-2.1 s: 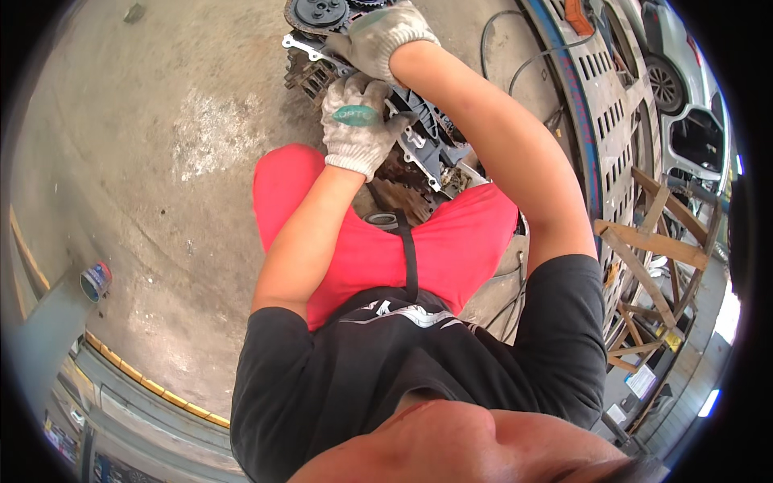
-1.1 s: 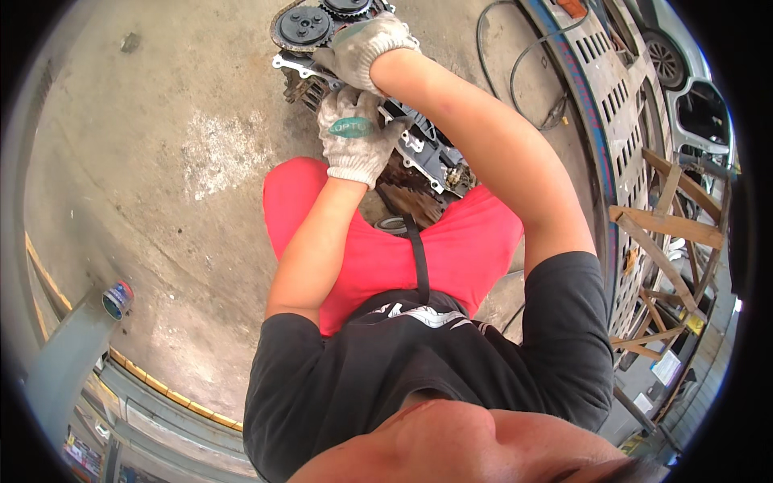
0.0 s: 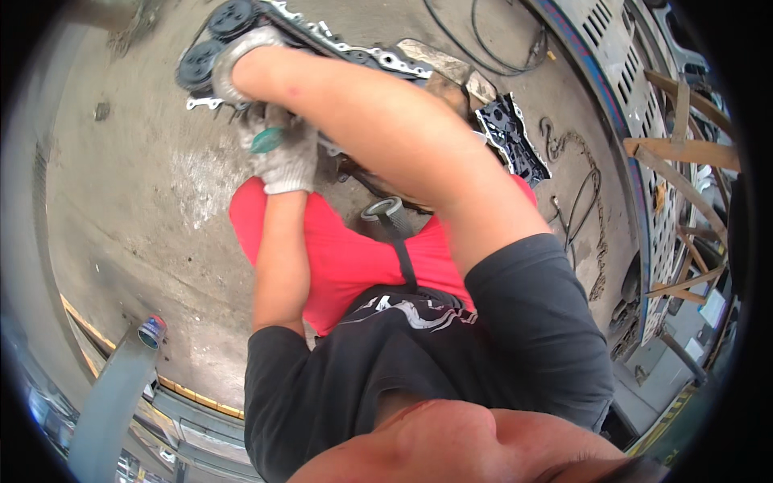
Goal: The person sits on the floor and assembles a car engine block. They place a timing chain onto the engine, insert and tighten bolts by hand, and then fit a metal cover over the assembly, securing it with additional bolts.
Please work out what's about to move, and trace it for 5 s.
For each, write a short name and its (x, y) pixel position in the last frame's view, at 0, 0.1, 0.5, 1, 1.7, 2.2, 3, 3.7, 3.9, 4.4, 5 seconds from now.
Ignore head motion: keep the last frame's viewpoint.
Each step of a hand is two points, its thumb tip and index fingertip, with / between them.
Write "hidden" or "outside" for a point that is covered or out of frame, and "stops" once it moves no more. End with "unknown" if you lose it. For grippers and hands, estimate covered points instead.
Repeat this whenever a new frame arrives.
black chain tensioner body: hidden hidden hidden hidden hidden (515, 138) (467, 162) (445, 165) (443, 160) (446, 152) (475, 142)
left hand: (306, 116)/(280, 97) (311, 114)/(293, 93) (282, 117)/(267, 111) (256, 129)/(240, 116) (255, 130)/(244, 117) (263, 130)/(251, 119) (467, 167)/(465, 147) (446, 169)/(439, 156) (446, 166)/(439, 151) (448, 159)/(444, 142) (478, 155)/(475, 132)
right hand: (231, 83)/(231, 73) (241, 59)/(234, 40) (527, 74)/(525, 77) (506, 187)/(508, 185) (509, 140)/(515, 127) (507, 141)/(517, 131) (482, 159)/(472, 158) (487, 129)/(491, 115) (486, 128)/(491, 111) (487, 126)/(490, 118) (502, 148)/(494, 127)

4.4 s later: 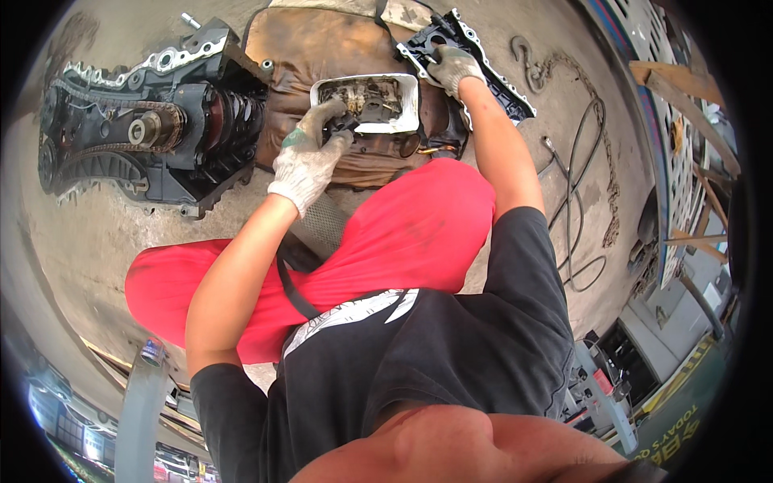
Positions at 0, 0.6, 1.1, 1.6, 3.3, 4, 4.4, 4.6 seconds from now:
black chain tensioner body: (342, 124) (335, 116) (287, 123) (283, 133) (300, 147) (286, 130) (263, 137) (237, 160)
metal tensioner plunger with spring: hidden (366, 98) (347, 50) (322, 91) hidden (291, 116) hidden hidden
left hand: (343, 134)/(339, 109) (342, 138)/(337, 97) (278, 153)/(301, 100) (283, 131)/(299, 121) (309, 163)/(295, 113) (303, 153)/(277, 96) (293, 158)/(260, 96) (266, 173)/(233, 118)
right hand: (430, 64)/(435, 53) (382, 114)/(362, 79) (327, 77)/(331, 41) (309, 126)/(299, 90) (316, 159)/(314, 112) (295, 135)/(292, 105) (280, 134)/(261, 109) (250, 156)/(217, 130)

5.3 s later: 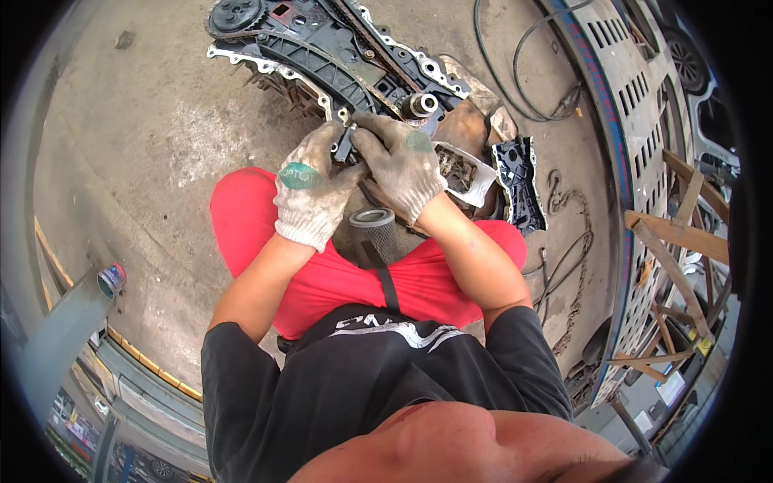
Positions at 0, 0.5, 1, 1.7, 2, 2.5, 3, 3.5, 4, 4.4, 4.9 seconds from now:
black chain tensioner body: (344, 145) (348, 129) (350, 131) (350, 133) (353, 130) (352, 127) (352, 127) (344, 124) (353, 127) (354, 124) (356, 121)
left hand: (354, 166)/(337, 126) (351, 151)/(342, 110) (355, 151)/(341, 110) (352, 147)/(344, 106) (354, 139)/(347, 104) (356, 129)/(346, 99) (358, 130)/(348, 98) (349, 131)/(335, 91) (345, 135)/(345, 83) (354, 124)/(347, 80) (362, 132)/(345, 87)
right hand: (356, 140)/(357, 122) (380, 155)/(378, 119) (422, 158)/(424, 136) (415, 148)/(446, 103) (390, 127)/(428, 69) (387, 131)/(413, 66) (390, 129)/(409, 72) (385, 128)/(407, 70) (384, 133)/(404, 75) (385, 126)/(406, 69) (387, 114)/(414, 71)

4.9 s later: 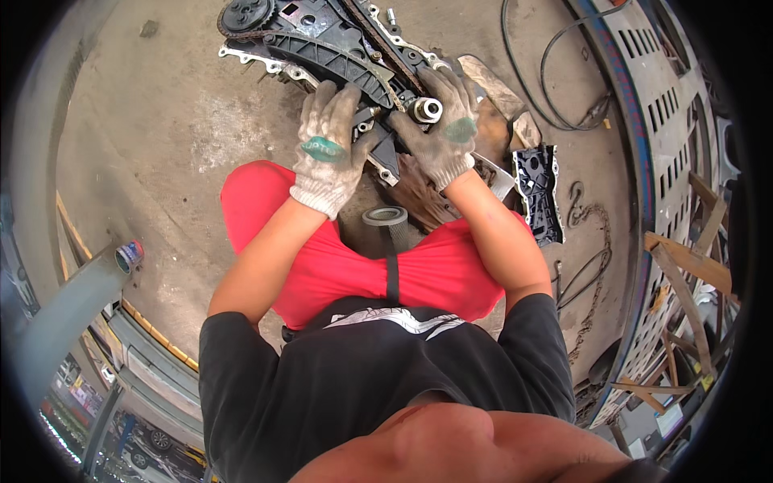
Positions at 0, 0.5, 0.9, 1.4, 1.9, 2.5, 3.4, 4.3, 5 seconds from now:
black chain tensioner body: (362, 122) (354, 120) (357, 124) (354, 127) (359, 123) (323, 119) (281, 113) (288, 115) (301, 119)
left hand: (369, 133)/(351, 88) (368, 129)/(343, 96) (379, 140)/(343, 94) (363, 147)/(344, 102) (370, 145)/(363, 105) (336, 133)/(319, 93) (288, 126)/(282, 88) (291, 130)/(286, 87) (302, 135)/(306, 93)
right hand: (396, 116)/(424, 72) (392, 115)/(422, 72) (391, 118)/(423, 72) (395, 122)/(423, 74) (394, 124)/(422, 73) (518, 124)/(517, 105) (531, 213)/(533, 208) (509, 209)/(521, 200) (544, 177)/(543, 174)

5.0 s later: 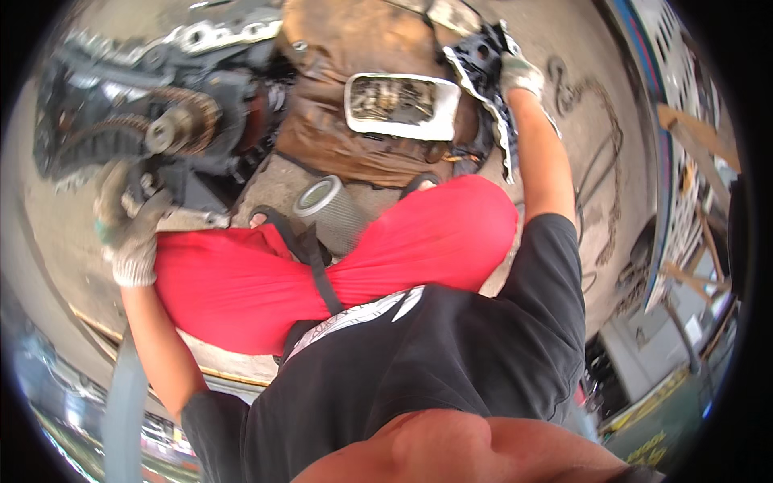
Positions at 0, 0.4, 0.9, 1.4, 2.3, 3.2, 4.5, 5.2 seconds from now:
black chain tensioner body: (143, 185) (165, 163) (172, 152) (171, 149) (177, 140) (174, 142) (177, 166) (178, 156)
small steel bolt: hidden hidden (163, 165) (175, 150) hidden hidden (164, 176) hidden
left hand: (158, 194)/(127, 161) (186, 180)/(146, 146) (192, 169)/(154, 138) (187, 167)/(160, 140) (192, 160)/(161, 126) (192, 164)/(161, 125) (196, 188)/(163, 148) (193, 173)/(166, 136)
right hand: (508, 66)/(506, 62) (529, 46)/(532, 46) (170, 167)/(146, 158) (173, 161)/(162, 150) (164, 157)/(177, 129) (143, 155)/(148, 119) (169, 182)/(144, 170) (172, 159)/(180, 133)

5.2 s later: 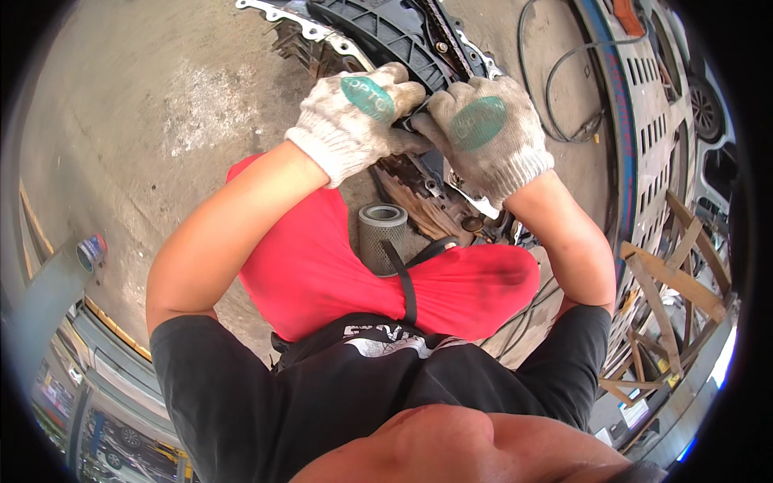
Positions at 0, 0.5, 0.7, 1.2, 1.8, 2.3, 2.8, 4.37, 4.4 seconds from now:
left hand: (415, 140)/(413, 96) (413, 140)/(416, 93) (413, 139)/(416, 93) (413, 141)/(415, 93) (411, 137)/(413, 91) (399, 136)/(411, 91) (407, 146)/(405, 91) (453, 169)/(455, 155) (458, 173)/(455, 150)
right hand: (431, 121)/(447, 112) (429, 120)/(452, 113) (434, 127)/(453, 114) (423, 122)/(445, 107) (425, 124)/(440, 110) (419, 117)/(439, 105) (510, 112)/(519, 87) (549, 121)/(540, 135) (545, 123)/(532, 133)

